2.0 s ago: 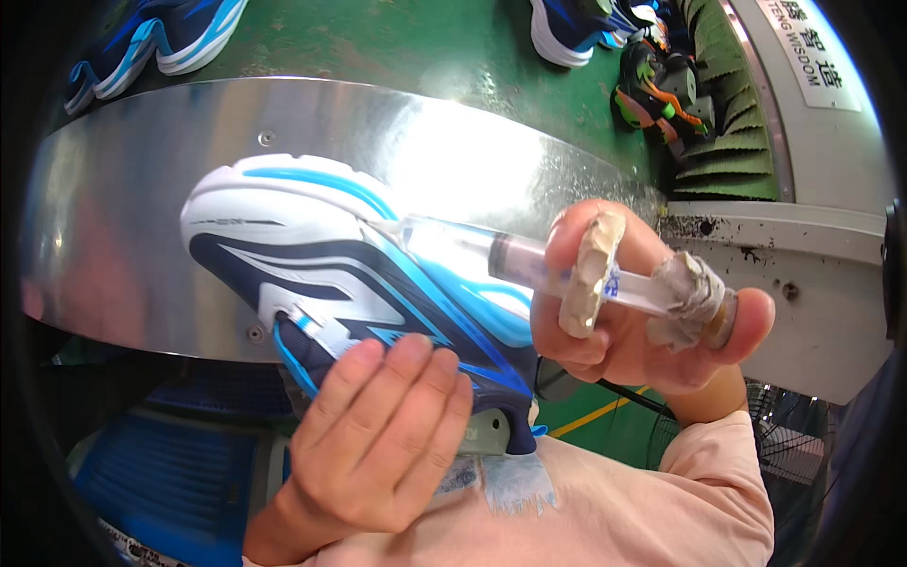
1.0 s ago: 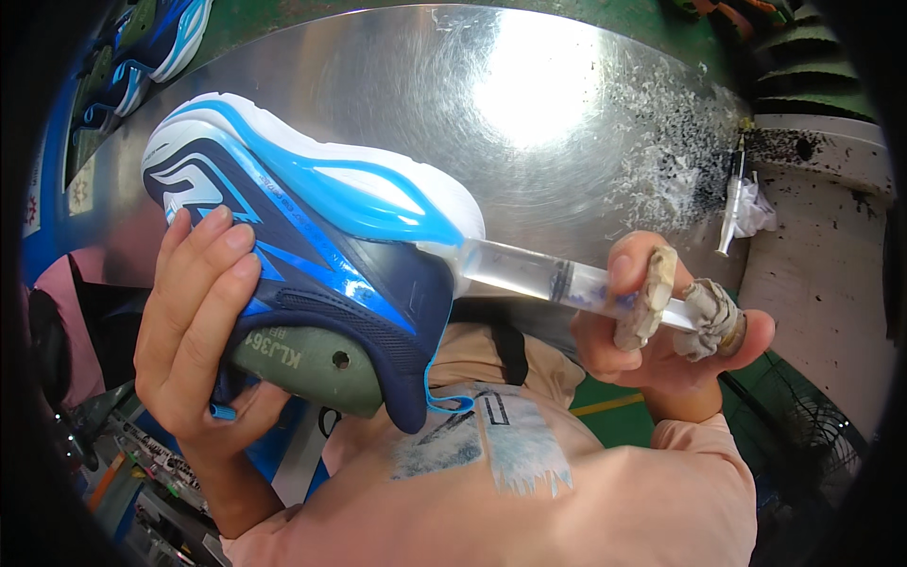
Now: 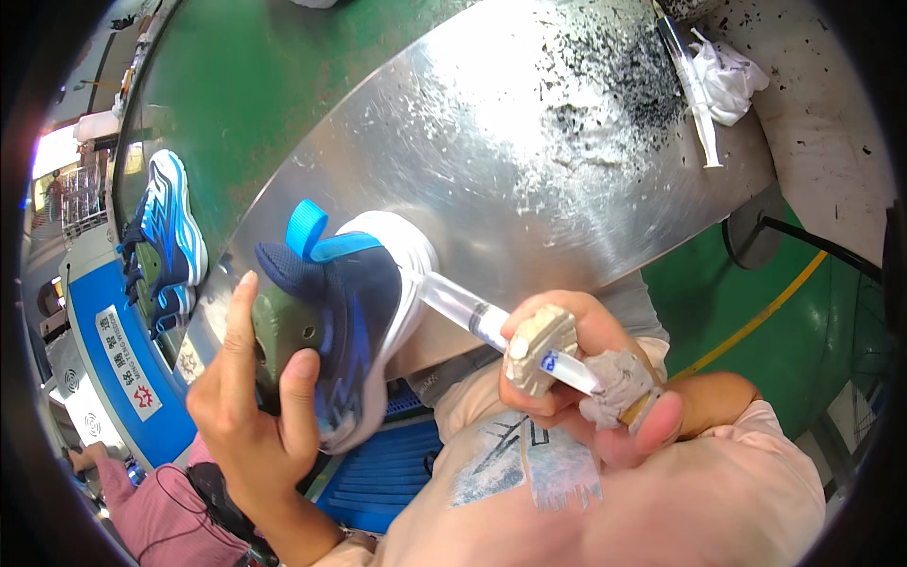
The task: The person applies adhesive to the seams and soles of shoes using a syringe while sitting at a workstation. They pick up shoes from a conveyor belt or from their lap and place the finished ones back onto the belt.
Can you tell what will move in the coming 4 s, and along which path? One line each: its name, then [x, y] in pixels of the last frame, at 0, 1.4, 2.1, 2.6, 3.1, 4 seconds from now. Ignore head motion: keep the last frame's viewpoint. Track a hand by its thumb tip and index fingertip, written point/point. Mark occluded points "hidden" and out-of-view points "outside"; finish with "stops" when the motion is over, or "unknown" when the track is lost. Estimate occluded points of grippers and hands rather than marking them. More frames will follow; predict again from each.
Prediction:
large syringe with taped grips: [510, 335] [251, 443] [492, 417] [419, 395] [605, 198] [571, 268]
navy, blue and white sneaker: [347, 319] [376, 400] [323, 374] [271, 304] [238, 24] [238, 24]
navy, blue and white sneaker: [170, 227] [170, 227] [170, 227] [170, 227] [170, 227] [220, 336]
left hand: [292, 352]/[251, 277] [364, 449]/[331, 477] [321, 428]/[253, 430] [233, 349]/[205, 270] [172, 28]/[156, 38] [268, 452]/[181, 396]
right hand: [718, 400]/[491, 308] [144, 497]/[289, 422] [728, 552]/[504, 373] [504, 564]/[422, 369] [584, 363]/[585, 150] [549, 356]/[557, 223]

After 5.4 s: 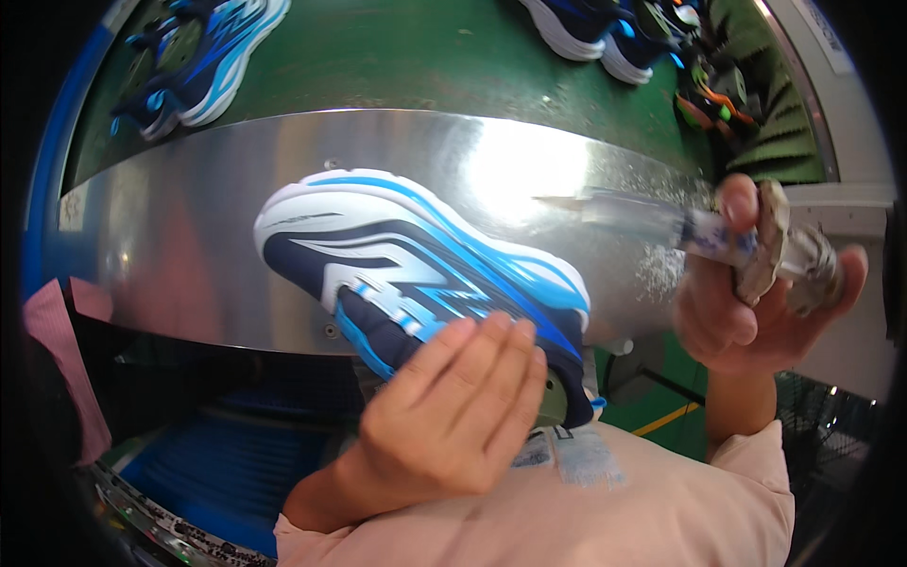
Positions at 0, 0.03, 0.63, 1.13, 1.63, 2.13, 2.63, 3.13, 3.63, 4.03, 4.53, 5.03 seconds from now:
large syringe with taped grips: [701, 234] [675, 216] [322, 131] [568, 242] [656, 334] [650, 319] [674, 315] [698, 330] [665, 291] [508, 270] [666, 346] [695, 333]
navy, blue and white sneaker: [425, 283] [421, 284] [423, 285] [425, 286] [469, 299] [496, 304] [570, 267] [579, 290] [597, 242] [421, 358] [452, 370] [475, 333]
right hand: [861, 253]/[726, 202] [863, 216]/[698, 175] outside/[196, 132] [807, 207]/[533, 225] [793, 336]/[656, 323] [754, 315]/[658, 306] [740, 328]/[634, 309] [753, 367]/[654, 312] [715, 285]/[677, 274] [640, 115]/[479, 276] [805, 332]/[660, 333] [788, 341]/[685, 330]

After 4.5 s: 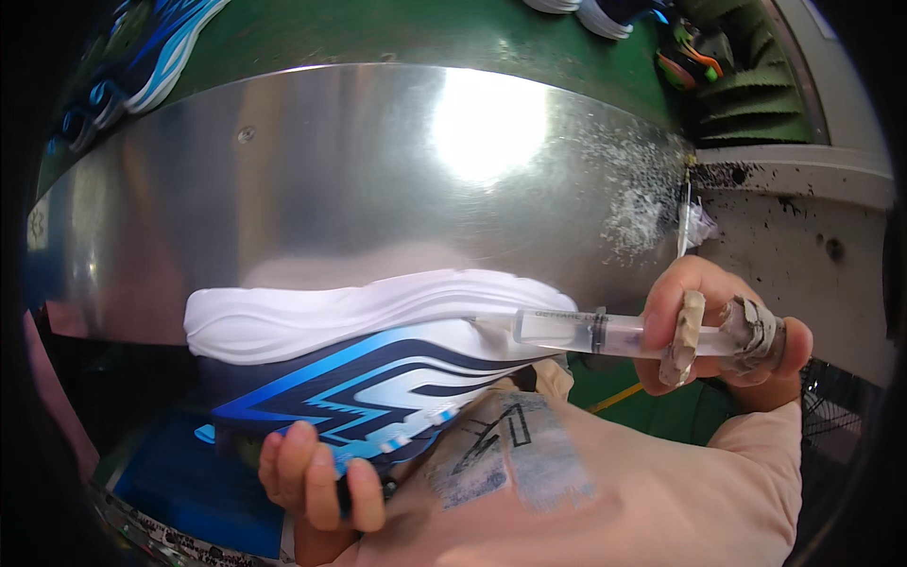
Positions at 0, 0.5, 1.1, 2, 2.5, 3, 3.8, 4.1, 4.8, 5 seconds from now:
large syringe with taped grips: [631, 336] [671, 311] [639, 305] [613, 232] [613, 232] [613, 232] hidden hidden hidden hidden
thin syringe: [685, 220] [685, 220] [685, 220] [685, 220] [696, 219] [676, 361] [640, 293] [635, 285] stops
navy, blue and white sneaker: [371, 361] [390, 317] [388, 201] outside outside outside stops
left hand: [377, 439]/[357, 465] [382, 395]/[328, 397] [382, 216]/[311, 95] outside outside [764, 266]/[778, 211] [748, 267]/[760, 231] [740, 266]/[752, 230] [736, 269]/[746, 232] [735, 271]/[745, 234]
right hand: [829, 330]/[623, 315] [785, 323]/[658, 307] [701, 445]/[616, 298] [673, 272]/[693, 242] [674, 244]/[684, 226] [649, 370]/[651, 357] [636, 280]/[624, 285] [627, 274]/[617, 278] stops

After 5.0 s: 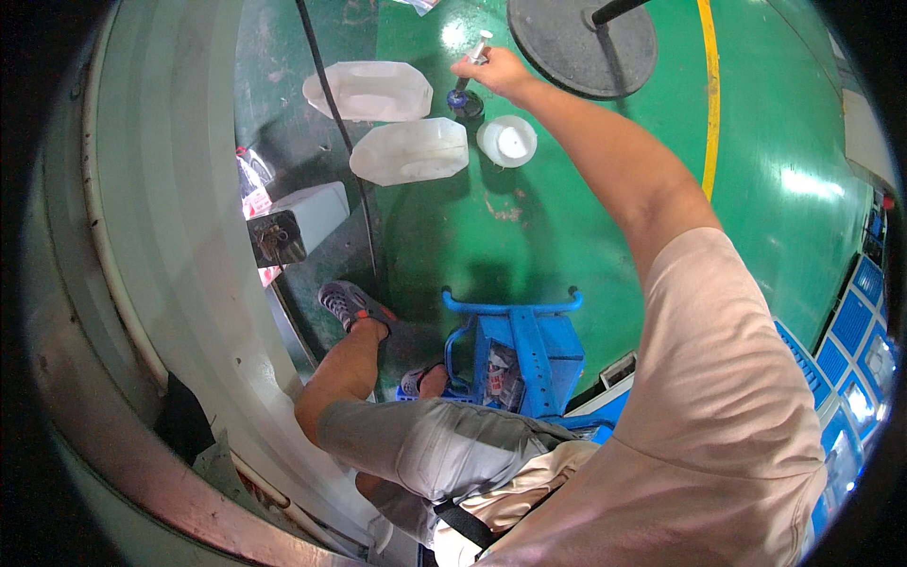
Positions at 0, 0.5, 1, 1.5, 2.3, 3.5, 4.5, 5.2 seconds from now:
navy, blue and white sneaker: hidden hidden hidden [282, 550] [336, 566] outside outside outside
right hand: [449, 65]/[459, 62] [485, 93]/[492, 65] [474, 477]/[439, 446] outside outside outside outside outside

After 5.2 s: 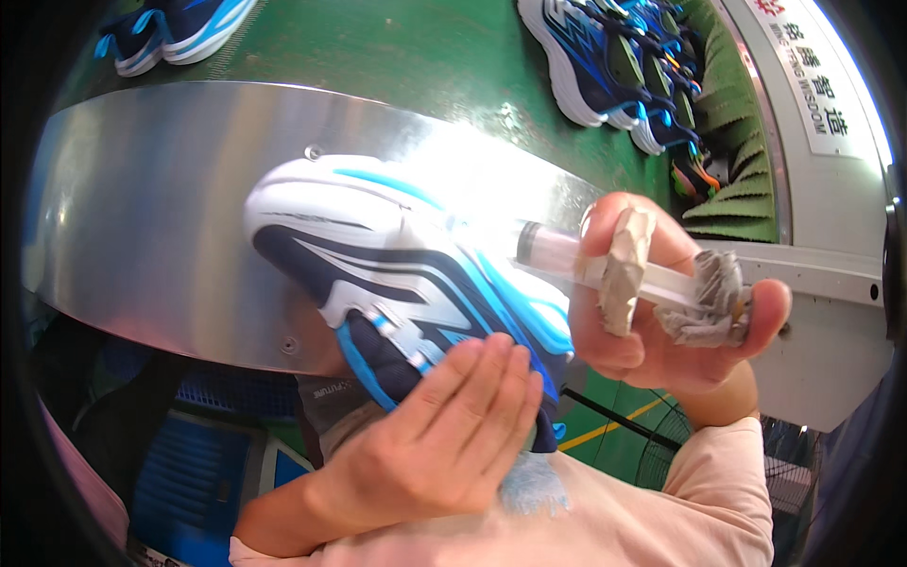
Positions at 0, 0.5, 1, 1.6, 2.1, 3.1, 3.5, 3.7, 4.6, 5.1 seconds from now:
large syringe with taped grips: [595, 266] [644, 361] [638, 351] [644, 339] [668, 340] [558, 353] [651, 388] [663, 385] [652, 346] [695, 321]
navy, blue and white sneaker: [411, 291] [447, 308] [472, 325] [533, 284] [559, 307] [381, 381] [421, 396] [419, 396] [451, 271] [474, 84]
left hand: [494, 415]/[515, 385] [520, 408]/[514, 369] [530, 409]/[528, 343] [567, 327]/[611, 247] [633, 274]/[617, 222] [425, 455]/[446, 470] [453, 464]/[440, 488] [434, 447]/[431, 472] [459, 324]/[479, 197] [561, 71]/[503, 28]
right hand: [834, 272]/[561, 222] [772, 372]/[624, 345] [732, 348]/[638, 341] [696, 351]/[607, 332] [705, 372]/[632, 324] [722, 245]/[517, 336] [769, 373]/[652, 380] [769, 377]/[665, 378] [706, 392]/[622, 340] [721, 380]/[677, 308]

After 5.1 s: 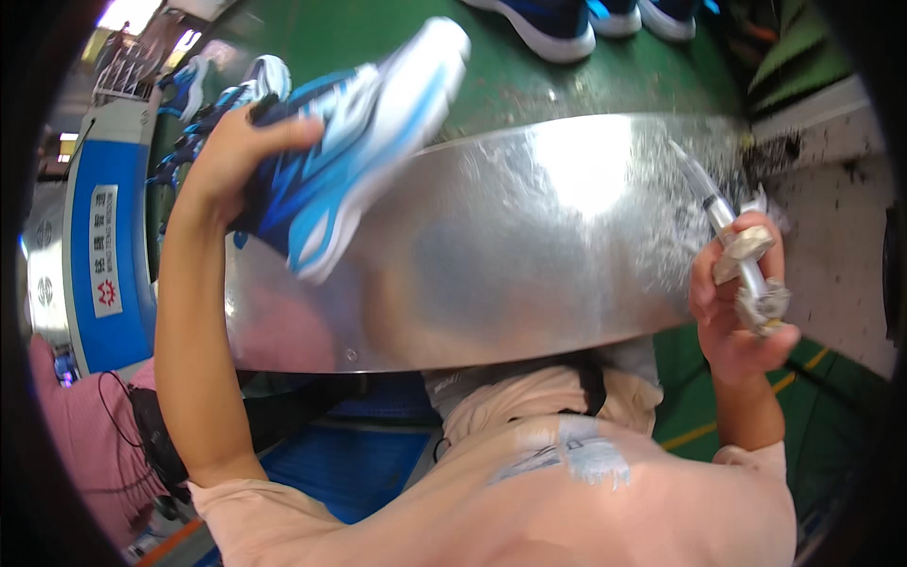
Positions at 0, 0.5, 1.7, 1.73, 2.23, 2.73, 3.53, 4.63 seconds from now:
large syringe with taped grips: [730, 238] [679, 232] [716, 285] [720, 275] [701, 265] [234, 275] [293, 298] [597, 316]
navy, blue and white sneaker: [347, 142] outside outside outside outside outside outside hidden
navy, blue and white sneaker: [258, 88] [258, 88] [258, 88] [258, 88] [353, 326] [372, 314] [361, 315] [416, 323]
left hand: [314, 130]/[310, 113] outside [258, 342]/[254, 226] [258, 342]/[279, 223] [382, 395]/[382, 366] [409, 397]/[408, 383] [407, 397]/[411, 387] [406, 380]/[378, 337]
right hand: [783, 340]/[712, 223] [648, 299]/[674, 220] [697, 324]/[709, 245] [703, 314]/[716, 236] [728, 274]/[688, 227] [170, 179]/[218, 269] [164, 261]/[275, 281] [775, 288]/[591, 306]

